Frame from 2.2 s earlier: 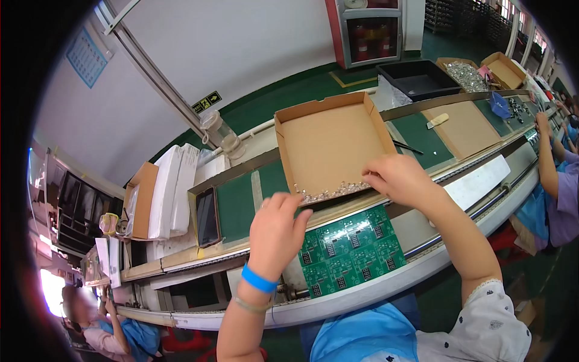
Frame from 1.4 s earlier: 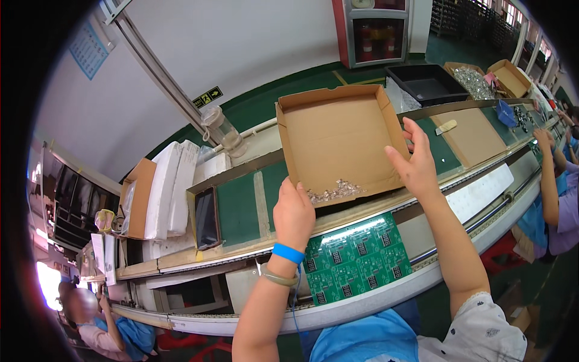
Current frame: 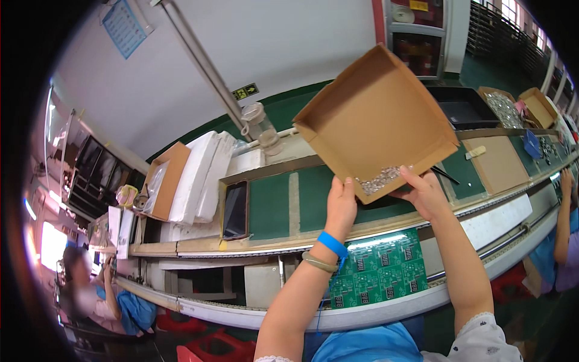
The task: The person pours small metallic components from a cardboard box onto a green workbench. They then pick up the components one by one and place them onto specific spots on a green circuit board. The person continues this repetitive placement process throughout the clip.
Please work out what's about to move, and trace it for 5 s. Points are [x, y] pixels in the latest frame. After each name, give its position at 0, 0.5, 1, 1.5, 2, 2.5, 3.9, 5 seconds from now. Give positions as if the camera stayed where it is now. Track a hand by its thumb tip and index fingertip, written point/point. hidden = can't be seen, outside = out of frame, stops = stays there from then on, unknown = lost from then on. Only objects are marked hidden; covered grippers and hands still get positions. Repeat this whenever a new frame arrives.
shallow cardboard box: [376, 124] [373, 112] [370, 110] [367, 116] [368, 140] [374, 175] [446, 104] [438, 116]
pile of small metallic components: [379, 180] [374, 164] [365, 163] [359, 165] [360, 178] stops
left hand: [347, 177]/[350, 168] [328, 157]/[343, 152] [320, 155]/[335, 150] [314, 157]/[328, 150] [325, 156]/[335, 150] [329, 172]/[332, 164] [318, 158]/[336, 151] [318, 162]/[336, 154]
right hand: [402, 168]/[400, 156] [392, 158]/[390, 148] [389, 155]/[387, 146] [389, 156]/[390, 140] [390, 153]/[390, 139] [406, 151]/[393, 142] [455, 120]/[446, 121] [363, 161]/[364, 159]

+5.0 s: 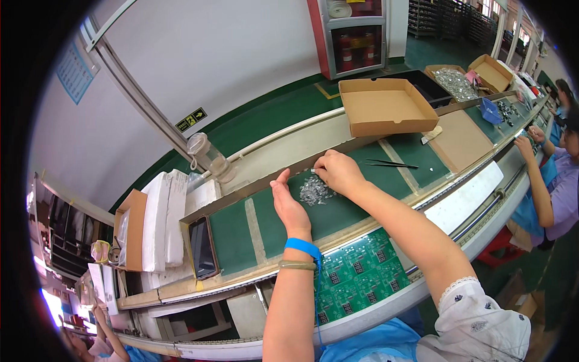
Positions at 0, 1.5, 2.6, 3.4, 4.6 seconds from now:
tiny metallic component: hidden hidden hidden [314, 249] [310, 270]
tiny metallic component: hidden hidden hidden [297, 251] [296, 264]
left hand: [270, 183]/[287, 170] [270, 183]/[289, 173] [326, 205]/[323, 202] [292, 252]/[296, 246] [291, 267]/[293, 260]
right hand: [317, 170]/[317, 169] [442, 136]/[439, 130] [337, 194]/[336, 189] [318, 251]/[314, 247] [317, 270]/[313, 267]

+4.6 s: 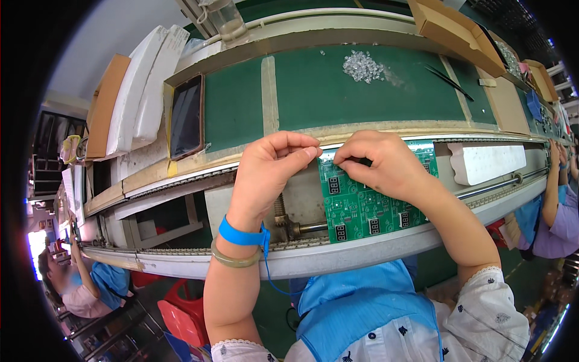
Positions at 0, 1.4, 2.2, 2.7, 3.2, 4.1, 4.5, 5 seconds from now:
tiny metallic component: [320, 149] [322, 153] [324, 165] [325, 167] [330, 169] [329, 165] hidden hidden
left hand: [312, 152]/[315, 144] [314, 157]/[315, 148] [316, 168]/[317, 161] [315, 169]/[318, 164] [322, 171]/[324, 167] [319, 170]/[323, 161] [313, 154]/[316, 148] [314, 81]/[312, 72]
right hand: [346, 166]/[339, 160] [342, 164]/[335, 152] [350, 148]/[352, 135] [350, 146]/[352, 136] [350, 148]/[350, 137] [365, 84]/[368, 80] [373, 94]/[374, 92] [400, 96]/[397, 89]

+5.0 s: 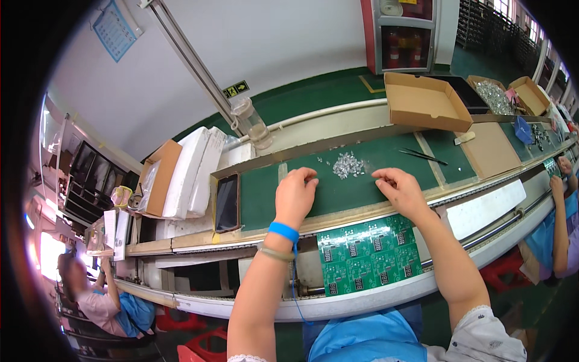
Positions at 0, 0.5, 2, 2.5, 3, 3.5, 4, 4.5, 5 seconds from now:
tiny metallic component: [374, 178] [372, 184] [360, 214] [357, 220] [355, 236] [354, 235] [353, 237] hidden hidden
tiny metallic component: hidden hidden [342, 222] [342, 226] [341, 228] [342, 230] [343, 230] [346, 235] [348, 237]
left hand: [315, 182]/[314, 174] [318, 164]/[316, 160] [338, 224]/[340, 221] [336, 227]/[338, 224] [338, 230]/[339, 226] [338, 233]/[339, 227] [338, 234]/[339, 227] [342, 238]/[344, 230] [344, 239]/[347, 233]
right hand: [378, 183]/[377, 177] [376, 188]/[374, 183] [364, 214]/[361, 212] [361, 221]/[358, 220] [360, 238]/[355, 230] [361, 237]/[355, 229] [360, 236]/[351, 224] [365, 218]/[362, 200] [364, 216]/[362, 199]

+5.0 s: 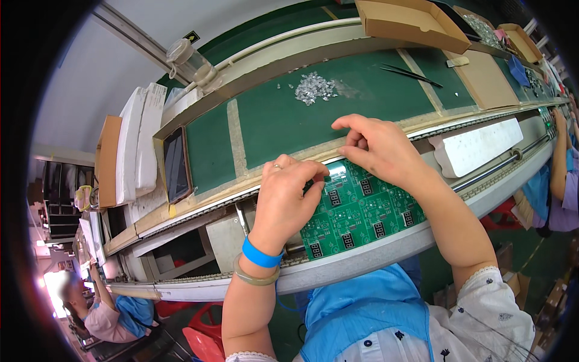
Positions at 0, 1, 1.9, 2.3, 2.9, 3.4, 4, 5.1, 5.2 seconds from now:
tiny metallic component: hidden hidden hidden hidden [358, 141] [360, 149] [362, 164] [359, 170] [358, 171]
tiny metallic component: hidden hidden hidden hidden hidden [350, 148] [350, 158] [350, 164] [351, 165]
left hand: [320, 183]/[324, 174] [317, 187]/[321, 176] [308, 146]/[305, 139] [318, 104]/[317, 97] [332, 109]/[330, 105] [345, 151]/[344, 145] [343, 160]/[343, 156] [342, 165]/[342, 158] [344, 166]/[343, 160]
right hand: [344, 150]/[339, 128] [341, 147]/[338, 128] [332, 98]/[334, 93] [339, 100]/[342, 96] [365, 141]/[355, 138] [366, 149]/[359, 144] [371, 165]/[369, 160] [371, 172]/[370, 169] [367, 171]/[367, 166]

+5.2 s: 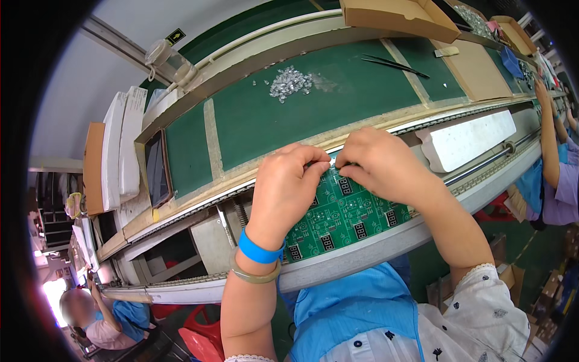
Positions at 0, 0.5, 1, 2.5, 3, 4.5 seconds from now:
tiny metallic component: hidden hidden hidden hidden [326, 112] [355, 145]
left hand: [322, 165]/[322, 158] [328, 168]/[328, 163] [328, 169]/[327, 164] [286, 100]/[274, 101] [321, 114]/[315, 111] [351, 145]/[347, 144]
right hand: [347, 169]/[347, 163] [352, 141]/[354, 129] [354, 138]/[355, 132] [341, 112]/[332, 106] [378, 149]/[371, 145] [381, 156]/[380, 151]

